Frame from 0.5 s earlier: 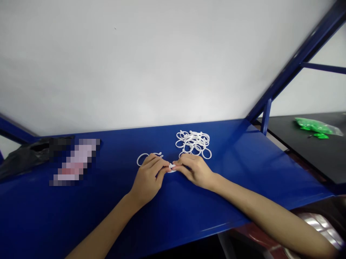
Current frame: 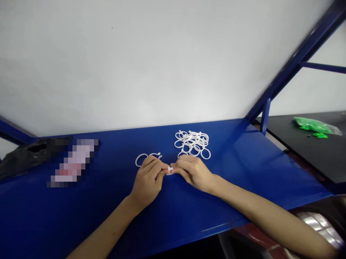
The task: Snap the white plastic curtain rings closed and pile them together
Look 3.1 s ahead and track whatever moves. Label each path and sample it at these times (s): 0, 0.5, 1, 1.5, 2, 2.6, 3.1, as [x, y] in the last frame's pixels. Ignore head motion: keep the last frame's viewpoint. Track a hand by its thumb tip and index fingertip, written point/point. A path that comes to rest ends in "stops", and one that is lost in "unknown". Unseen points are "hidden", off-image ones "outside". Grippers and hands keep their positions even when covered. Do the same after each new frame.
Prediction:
white plastic curtain ring: [170, 170] [187, 147] [187, 149] hidden hidden hidden hidden
white plastic curtain ring: [154, 158] [154, 159] [155, 165] [168, 163] stops
left hand: [164, 166]/[167, 173] [150, 161]/[163, 153] [156, 158]/[159, 156] [163, 159]/[164, 159] [165, 160]/[166, 158] [166, 161]/[167, 157] [165, 161]/[169, 156]
right hand: [174, 170]/[173, 174] [188, 145]/[182, 142] [190, 142]/[186, 136] [173, 166]/[169, 155] [175, 165]/[169, 163] [174, 165]/[168, 164] [174, 161]/[168, 159]

